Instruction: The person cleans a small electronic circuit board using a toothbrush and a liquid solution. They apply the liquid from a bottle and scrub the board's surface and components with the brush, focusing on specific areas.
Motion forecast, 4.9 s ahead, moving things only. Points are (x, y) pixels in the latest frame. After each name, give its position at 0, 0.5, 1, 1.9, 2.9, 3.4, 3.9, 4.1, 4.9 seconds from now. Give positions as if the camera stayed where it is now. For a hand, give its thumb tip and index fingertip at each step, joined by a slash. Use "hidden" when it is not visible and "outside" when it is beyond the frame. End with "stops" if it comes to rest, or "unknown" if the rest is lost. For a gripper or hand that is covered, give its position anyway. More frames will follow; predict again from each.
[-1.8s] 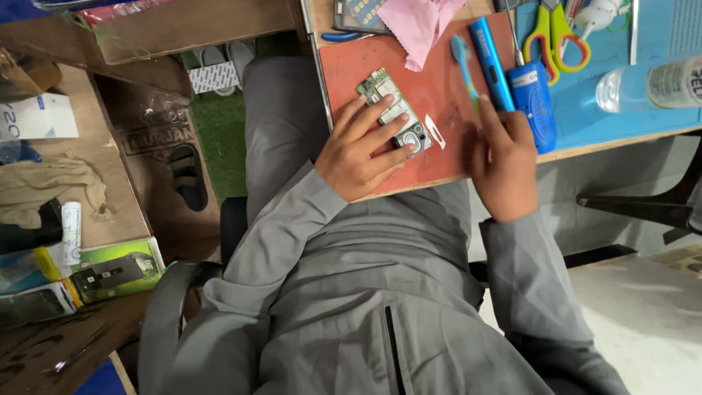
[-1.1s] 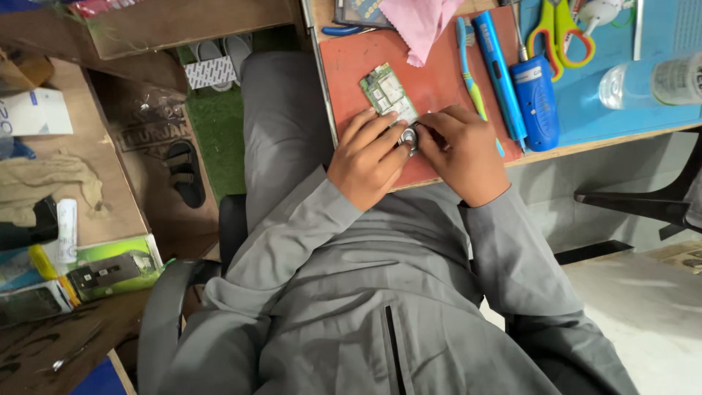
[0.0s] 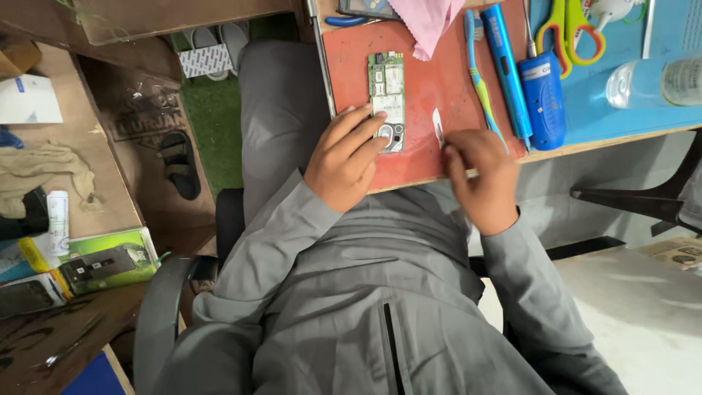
small metal scalpel blade: (438, 126) (432, 121) (434, 121) (412, 131) (405, 130) (406, 119) (408, 124) (410, 127) (402, 125)
left hand: (370, 153)/(383, 138) (380, 153)/(380, 125) (382, 147)/(378, 113) (388, 150)/(383, 116) (389, 148)/(384, 122) stops
right hand: (451, 145)/(448, 130) (432, 136)/(453, 113) (433, 136)/(441, 128) (424, 128)/(432, 140) (412, 136)/(419, 147) (421, 120)/(423, 119) (424, 123)/(429, 132) (423, 128)/(429, 134) (417, 125)/(424, 137)

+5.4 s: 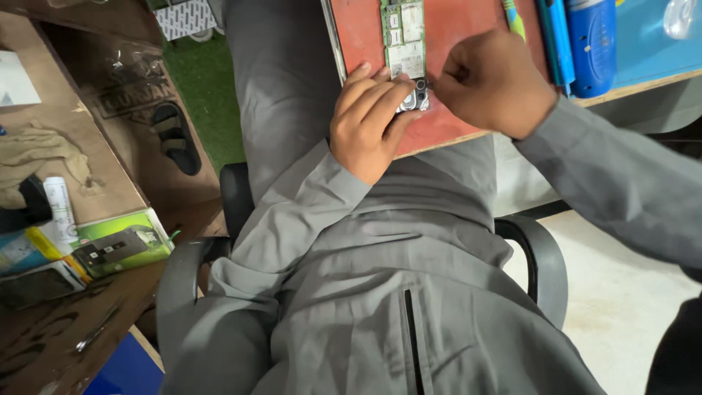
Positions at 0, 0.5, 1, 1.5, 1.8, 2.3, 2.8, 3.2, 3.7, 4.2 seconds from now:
right hand: (442, 79)/(461, 86) (438, 102)/(458, 115) (460, 74)/(469, 82) (437, 82)/(449, 90) (451, 78)/(455, 89) (445, 97)/(454, 107) (444, 83)/(440, 90) (424, 76)/(425, 90) (423, 95)/(452, 59) (432, 56)/(462, 45)

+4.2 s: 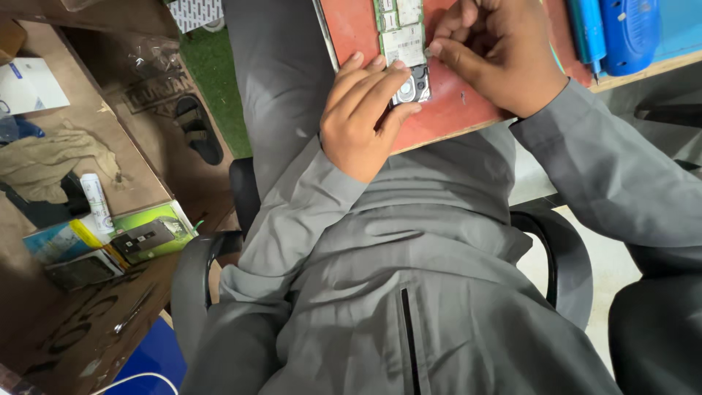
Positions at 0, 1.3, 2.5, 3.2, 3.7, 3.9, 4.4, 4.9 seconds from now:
black plastic speaker module: (409, 86) (411, 88) (412, 60) (412, 59) (414, 88) stops
left hand: (416, 102)/(402, 72) (417, 102)/(404, 73) (413, 67)/(406, 36) (399, 63)/(393, 32) (395, 113)/(399, 99) (395, 109)/(393, 93) (401, 112)/(394, 68) (402, 111)/(394, 68)
right hand: (438, 45)/(470, 31) (438, 54)/(462, 36) (440, 55)/(472, 42) (438, 55)/(472, 42) (440, 48)/(470, 39) (441, 46)/(470, 38) (454, 102)/(444, 91) (436, 94)/(448, 99)

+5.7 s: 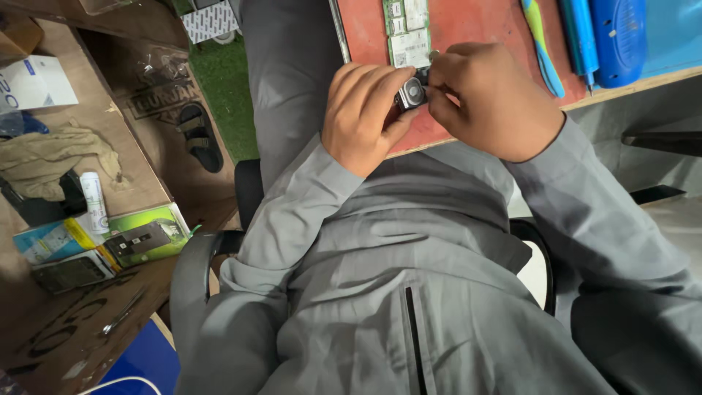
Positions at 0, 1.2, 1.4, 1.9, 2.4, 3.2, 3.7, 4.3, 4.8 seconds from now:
black plastic speaker module: (414, 90) (412, 92) (412, 91) (418, 90) (412, 73) (414, 67) (419, 53) stops
small metal scalpel blade: hidden hidden hidden (447, 59) (456, 56) (468, 53) hidden hidden (452, 48)
left hand: (411, 110)/(408, 71) (409, 108)/(407, 69) (412, 112)/(406, 69) (408, 107)/(412, 89) (403, 84)/(403, 66) (384, 79)/(405, 56) (398, 52)/(401, 31) stops
right hand: (439, 97)/(445, 91) (436, 92)/(442, 84) (435, 93)/(440, 85) (471, 58)/(471, 56) (430, 69)/(470, 63) (433, 66)/(469, 66) (440, 54)/(472, 38) (516, 33)/(504, 50) (466, 62)/(465, 52)

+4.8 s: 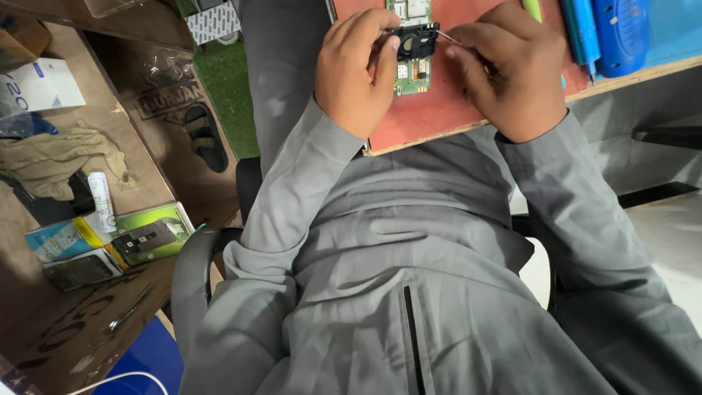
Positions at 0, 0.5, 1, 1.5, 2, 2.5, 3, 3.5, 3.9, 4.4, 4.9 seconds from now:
small metal scalpel blade: (448, 37) (440, 37) (436, 31) (441, 30) (443, 23) (448, 20) (461, 49) (453, 45) (447, 43) (450, 42) (419, 50)
right hand: (463, 52)/(461, 41) (463, 41)/(462, 36) (447, 35)/(451, 39) (449, 32)/(451, 38) (456, 30)/(456, 36) (458, 26)/(463, 35) (473, 65)/(472, 53) (424, 87)/(416, 75) (443, 74)/(444, 64) (471, 41)/(461, 47) (434, 60)/(435, 49)

